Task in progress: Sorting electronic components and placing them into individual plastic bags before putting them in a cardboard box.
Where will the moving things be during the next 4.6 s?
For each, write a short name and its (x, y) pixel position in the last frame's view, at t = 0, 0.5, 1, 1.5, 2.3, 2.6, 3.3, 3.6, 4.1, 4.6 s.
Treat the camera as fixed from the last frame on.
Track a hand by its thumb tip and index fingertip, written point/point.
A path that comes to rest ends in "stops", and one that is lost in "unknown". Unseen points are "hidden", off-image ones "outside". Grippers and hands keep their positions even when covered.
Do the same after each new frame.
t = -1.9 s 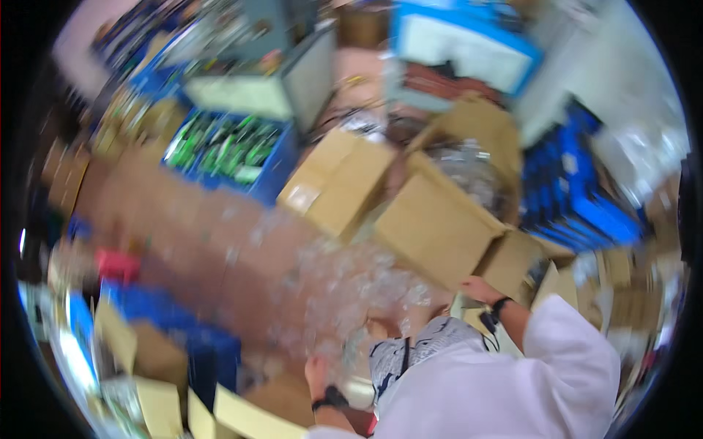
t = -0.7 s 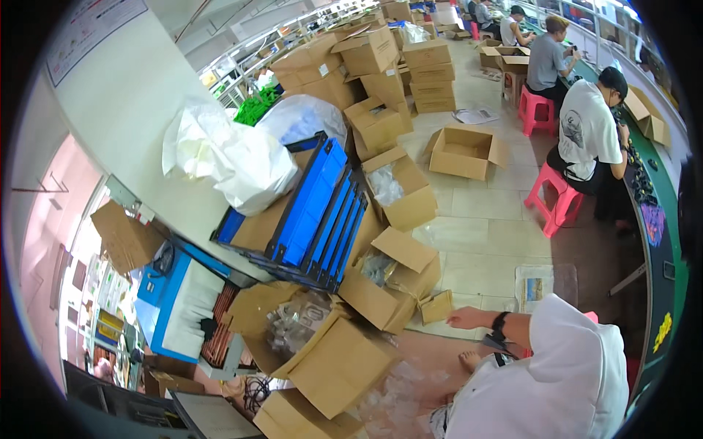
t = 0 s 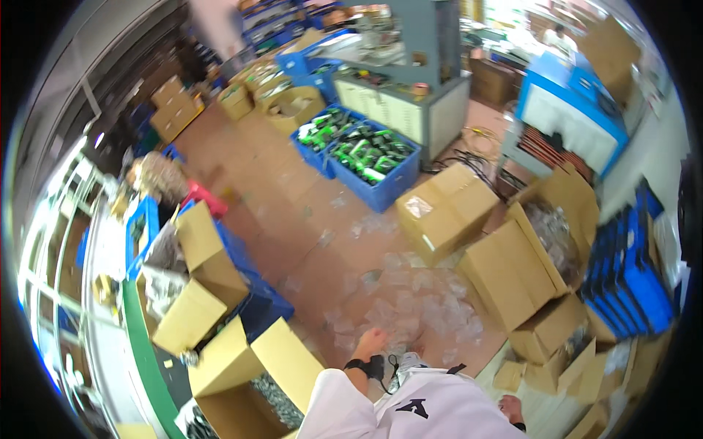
left hand: (386, 333)/(382, 333) (377, 343)/(379, 343) (362, 356)/(363, 356) (337, 312)/(340, 314) (436, 307)/(432, 306) (498, 328)/(493, 325) (539, 340)/(536, 339) (555, 355)/(552, 354) (565, 380)/(561, 379) (576, 397)/(573, 397)
right hand: (510, 395)/(508, 396) (498, 339)/(496, 339) (523, 326)/(524, 324) (481, 325)/(480, 324) (462, 406)/(463, 407) outside outside outside outside outside

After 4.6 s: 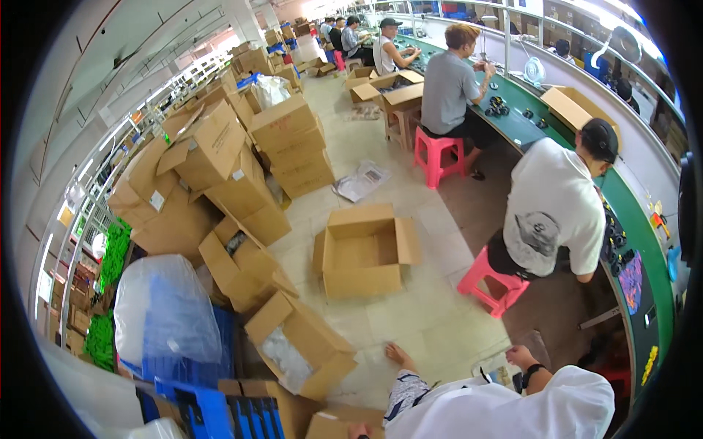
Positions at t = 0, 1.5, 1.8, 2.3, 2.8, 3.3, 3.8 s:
large taped cardboard box: (204, 148) (197, 130) (196, 131) (190, 133) (187, 139) (189, 135) (220, 117)
left hand: (364, 417)/(367, 418) (182, 152)/(175, 146) (192, 157)/(184, 144) (193, 161)/(179, 147) (198, 166)/(182, 153) (196, 159)/(184, 154) (257, 248)/(261, 249)
right hand: (506, 354)/(506, 355) (363, 243)/(364, 247) (350, 228)/(353, 231) (337, 223)/(340, 225) (330, 225)/(334, 227) (321, 222)/(326, 225) (323, 235)/(326, 239)

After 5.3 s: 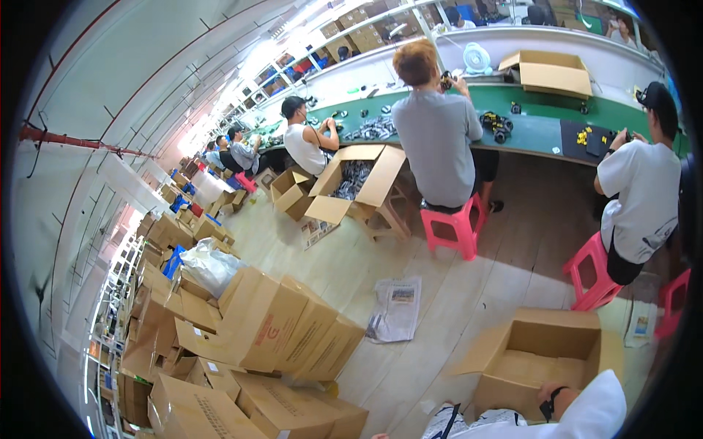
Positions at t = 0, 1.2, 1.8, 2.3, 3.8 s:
empty open cardboard box: (544, 362) (581, 388) (592, 387) (623, 393) hidden
left hand: (387, 437)/(385, 433) (462, 403)/(460, 401) (496, 384)/(492, 382) (515, 363)/(512, 362) unknown
right hand: (541, 399)/(546, 396) (571, 423)/(572, 422) (587, 438)/outside unknown

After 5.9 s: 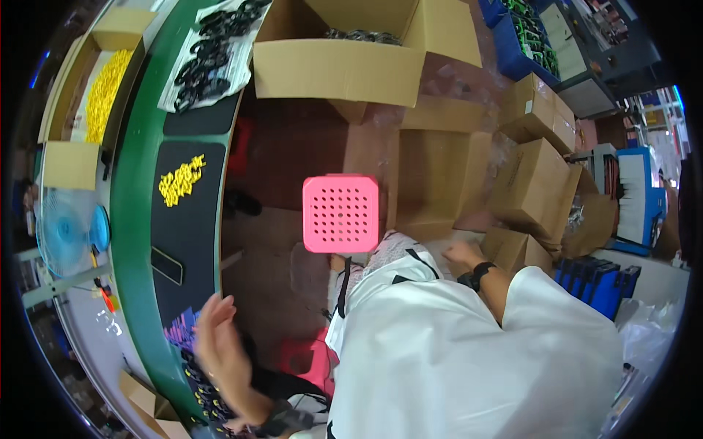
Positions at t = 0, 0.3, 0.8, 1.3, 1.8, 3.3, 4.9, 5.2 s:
pink plastic stool: (341, 214) (341, 214) (341, 214) (324, 216) (356, 198) (356, 198) hidden hidden
bunch of bagged black plastic parts: hidden hidden hidden hidden hidden (303, 20) (336, 53) (330, 38)
left hand: (243, 335)/(227, 314) (318, 365)/(321, 364) (263, 340)/(263, 333) (260, 352)/(263, 348) (229, 333)/(234, 325) (92, 245)/(107, 227) (334, 72)/(329, 81) (332, 53)/(323, 58)
right hand: (438, 252)/(444, 253) (439, 226)/(437, 229) (408, 259)/(407, 259) (305, 247)/(308, 240) (368, 278)/(377, 280) (337, 175)/(353, 188) (334, 29)/(338, 26) (326, 29)/(330, 24)

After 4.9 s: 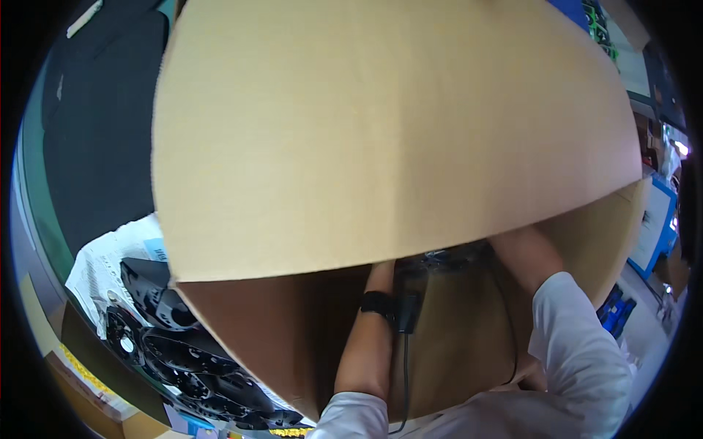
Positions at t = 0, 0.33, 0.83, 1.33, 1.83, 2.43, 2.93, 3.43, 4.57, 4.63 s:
bunch of bagged black plastic parts: (439, 260) (430, 245) hidden outside outside outside stops
small clear plastic bags: hidden hidden hidden hidden hidden (190, 373) (229, 407) (256, 426) (217, 379) (217, 384)
left hand: (410, 224)/(393, 214) (421, 232)/(392, 214) (471, 391)/(431, 372) outside/(222, 423) (223, 405)/(204, 395) (332, 429)/(322, 423) (312, 408)/(301, 399) outside/(221, 437) (302, 380)/(303, 377) (300, 391)/(301, 387)
right hand: (432, 193)/(432, 158) (412, 200)/(413, 157) (536, 428)/(613, 375) outside/(204, 437) (244, 388)/(208, 354) (180, 378)/(170, 366) (256, 414)/(270, 385) (260, 430)/(241, 418) (175, 380)/(169, 353) (167, 384)/(162, 357)

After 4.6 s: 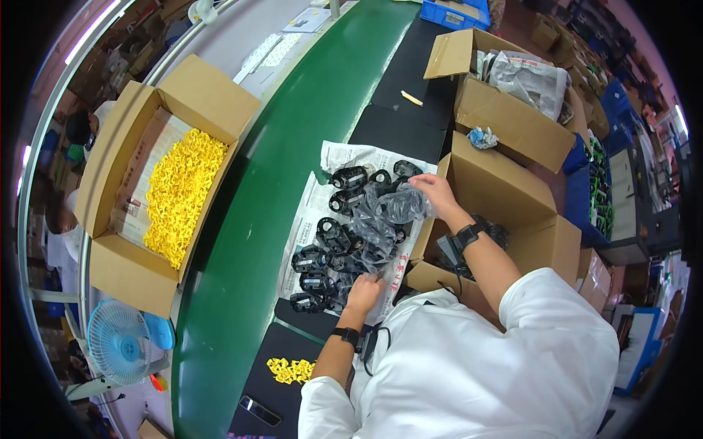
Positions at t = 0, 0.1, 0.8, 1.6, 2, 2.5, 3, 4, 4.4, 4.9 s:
small clear plastic bags: (406, 203) (407, 203) (422, 216) (415, 239) (435, 198) (413, 224) (409, 214) (403, 219) (403, 222) (399, 214)
small clear plastic bag: hidden hidden (361, 282) (349, 271) hidden hidden hidden hidden hidden hidden
small clear plastic bag: hidden hidden hidden hidden hidden hidden hidden (359, 278) (313, 280) (280, 277)
left hand: (378, 288)/(378, 287) (377, 287)/(379, 287) (354, 255)/(352, 250) (328, 254)/(331, 245) (391, 269)/(387, 263) (376, 272)/(375, 247) (375, 277)/(374, 250) (347, 266)/(345, 261) (304, 271)/(306, 263) (264, 277)/(262, 273)
right hand: (412, 183)/(409, 181) (412, 179)/(410, 178) (417, 196)/(412, 192) (408, 225)/(403, 222) (448, 177)/(448, 181) (412, 205)/(421, 201) (395, 210)/(395, 193) (418, 199)/(416, 200) (398, 207)/(391, 198) (392, 202)/(391, 199)

